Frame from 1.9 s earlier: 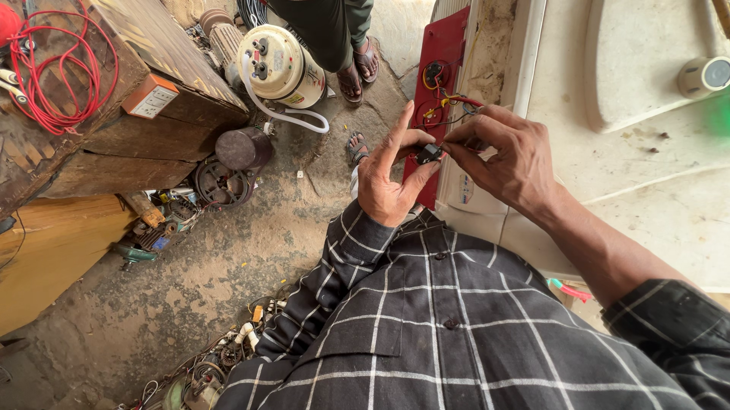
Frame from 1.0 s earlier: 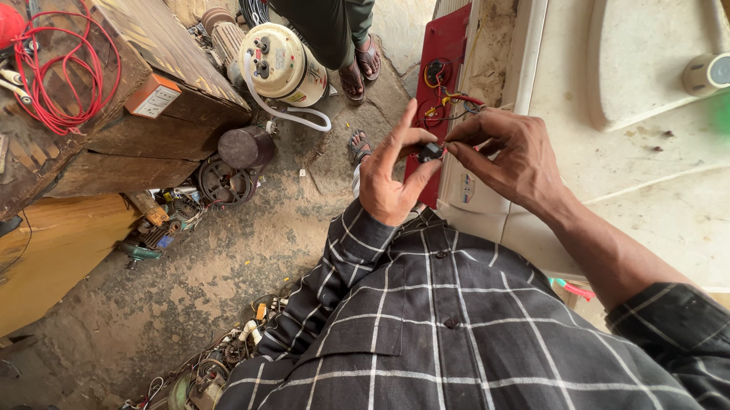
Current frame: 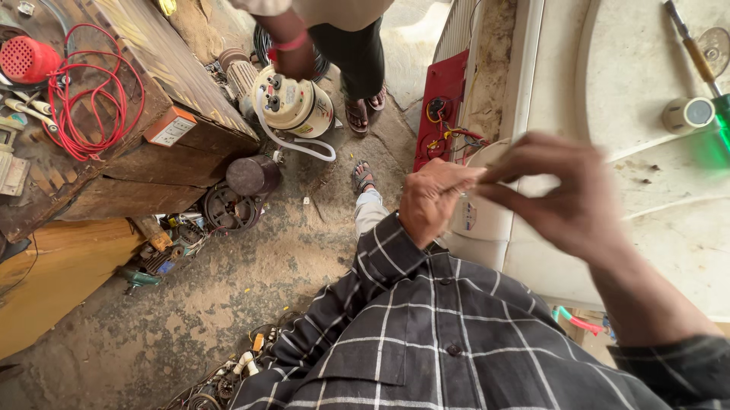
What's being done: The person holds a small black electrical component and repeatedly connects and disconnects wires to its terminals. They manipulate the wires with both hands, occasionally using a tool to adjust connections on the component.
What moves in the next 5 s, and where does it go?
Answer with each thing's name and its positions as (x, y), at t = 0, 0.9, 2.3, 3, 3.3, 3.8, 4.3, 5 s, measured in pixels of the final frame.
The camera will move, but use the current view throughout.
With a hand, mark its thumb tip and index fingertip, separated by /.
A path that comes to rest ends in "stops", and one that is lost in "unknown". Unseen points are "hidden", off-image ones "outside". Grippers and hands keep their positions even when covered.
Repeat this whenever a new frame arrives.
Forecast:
small black rotary switch: hidden (451, 190) (441, 180) (439, 176) stops
left hand: (472, 179)/(478, 169) (456, 177)/(463, 158) (430, 174)/(430, 137) (427, 173)/(430, 132) (424, 175)/(426, 134) (423, 178)/(420, 136) (425, 180)/(419, 135) (430, 182)/(424, 135)
right hand: (479, 191)/(486, 180) (462, 169)/(461, 158) (477, 170)/(476, 160) (472, 173)/(472, 162) (478, 166)/(479, 157) (471, 173)/(468, 162) stops

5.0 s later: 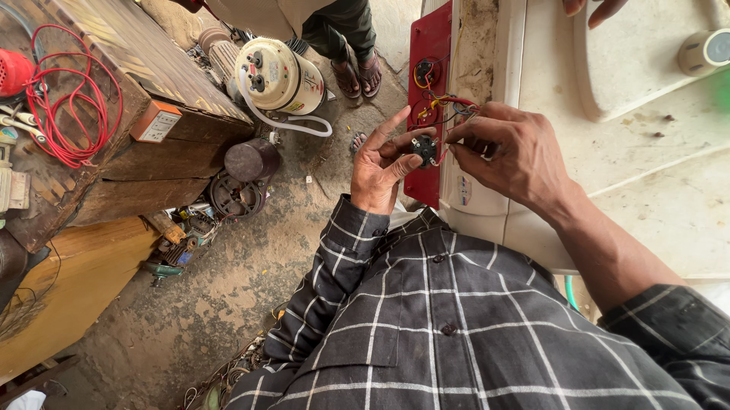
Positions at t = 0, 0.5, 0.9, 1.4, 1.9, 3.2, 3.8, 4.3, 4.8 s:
left hand: (417, 160)/(408, 108) (430, 171)/(394, 104) (432, 168)/(400, 107) (429, 171)/(408, 112) (433, 170)/(406, 110) (427, 167)/(402, 109) (435, 155)/(414, 106) (431, 153)/(386, 92) (434, 158)/(396, 96)
right hand: (456, 148)/(452, 137) (444, 155)/(432, 135) (443, 156)/(441, 141) (444, 153)/(449, 144) (450, 158)/(439, 144) (438, 154)/(450, 143) (445, 138)/(441, 140) (440, 140)/(439, 132) (444, 148)/(452, 138)

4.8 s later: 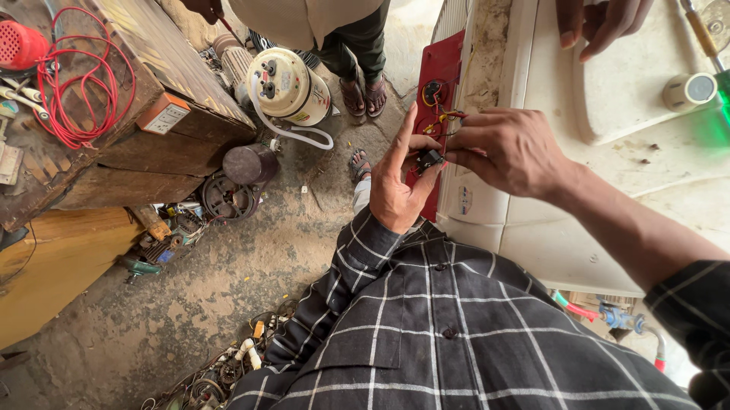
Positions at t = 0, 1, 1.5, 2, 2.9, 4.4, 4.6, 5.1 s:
small black rotary switch: (429, 159) (425, 159) (424, 156) (427, 163) (426, 158) (431, 152) (432, 146) (429, 145)
thin red wire: hidden (446, 164) (448, 163) (450, 163) hidden hidden hidden (453, 130)
left hand: (439, 165)/(411, 102) (435, 165)/(397, 103) (432, 163)/(394, 100) (427, 161)/(400, 107) (428, 159)/(395, 100) (431, 162)/(408, 104) (431, 160)/(410, 103) (423, 155)/(404, 103)
right hand: (449, 158)/(457, 151) (451, 148)/(440, 146) (442, 142)/(444, 156) (459, 144)/(442, 143) (443, 152)/(444, 147) (447, 149)/(452, 143) (448, 141)/(452, 133) (460, 136)/(457, 128)

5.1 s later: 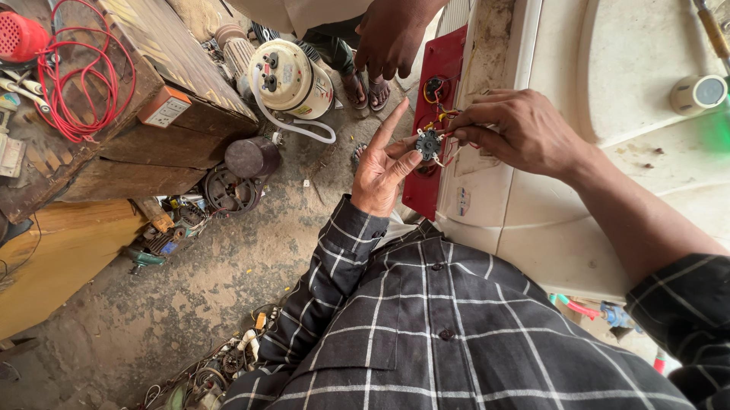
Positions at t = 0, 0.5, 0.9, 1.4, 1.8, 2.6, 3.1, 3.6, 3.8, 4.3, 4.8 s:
small black rotary switch: (428, 145) (416, 146) (415, 165) (434, 196) (434, 193) (439, 176) (432, 173) (421, 159) (416, 155) (413, 154) (420, 155)
thin red wire: (447, 136) (448, 158) stops
thin yellow wire: (443, 116) (443, 116) (443, 116) (443, 117) (443, 116) (443, 116) (427, 124) (439, 119) stops
left hand: (420, 156)/(403, 101) (408, 158)/(392, 104) (406, 175)/(393, 118) (433, 214)/(428, 154) (432, 212)/(423, 149) (444, 190)/(434, 131) (436, 182)/(425, 128) (425, 161)/(389, 103) (426, 159)/(389, 99) (423, 159)/(388, 97) (434, 164)/(397, 97)
right hand: (459, 137)/(456, 128) (530, 89)/(527, 85) (510, 105)/(512, 98) (459, 131)/(458, 125) (427, 136)/(432, 131) (481, 102)/(476, 96) (432, 117)/(432, 107) (455, 129)/(448, 121) (456, 133)/(447, 122) (443, 141)/(441, 126) (443, 141)/(439, 132)

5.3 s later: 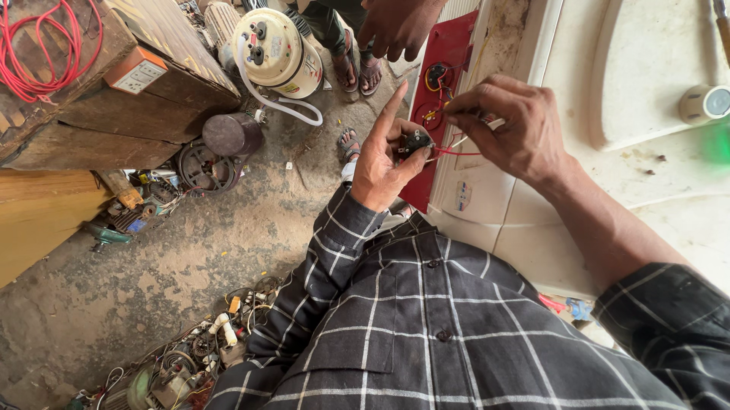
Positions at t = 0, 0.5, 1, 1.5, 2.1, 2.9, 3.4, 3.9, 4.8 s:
small black rotary switch: (415, 143) (416, 131) (413, 128) (417, 128) (415, 129) (419, 131) stops
thin yellow wire: (443, 112) (440, 110) (438, 111) (434, 113) (432, 114) (432, 115) (433, 115) (432, 115) (445, 96)
left hand: (426, 153)/(403, 81) (426, 143)/(408, 75) (425, 137)/(402, 66) (424, 135)/(401, 67) (423, 135)/(400, 67) (423, 139)/(406, 70) (423, 140)/(409, 76) (424, 141)/(407, 74) (427, 147)/(407, 79)
right hand: (455, 116)/(454, 109) (486, 97)/(487, 87) (454, 119)/(453, 110) (448, 123)/(448, 112) (446, 122)/(446, 110) (439, 129)/(447, 116) (443, 131)/(448, 122) (441, 131)/(449, 123) (435, 128)/(430, 117)

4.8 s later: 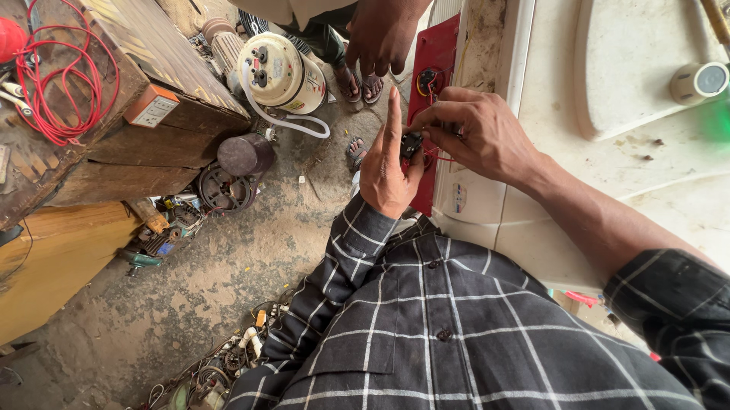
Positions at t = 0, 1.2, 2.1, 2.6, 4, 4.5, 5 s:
thin yellow wire: (431, 102) (432, 113) (432, 112) (428, 120) hidden (428, 119) hidden
left hand: (420, 153)/(390, 91) (423, 155)/(385, 89) (431, 151)/(391, 80) (428, 157)/(402, 86) (429, 154)/(384, 82) (430, 160)/(387, 82) (432, 161)/(396, 83)
right hand: (423, 135)/(417, 124) (438, 148)/(429, 132) (438, 139)/(433, 138) (433, 144)/(440, 141) (430, 148)/(428, 137) (438, 153)/(431, 140) (438, 157)/(440, 139)

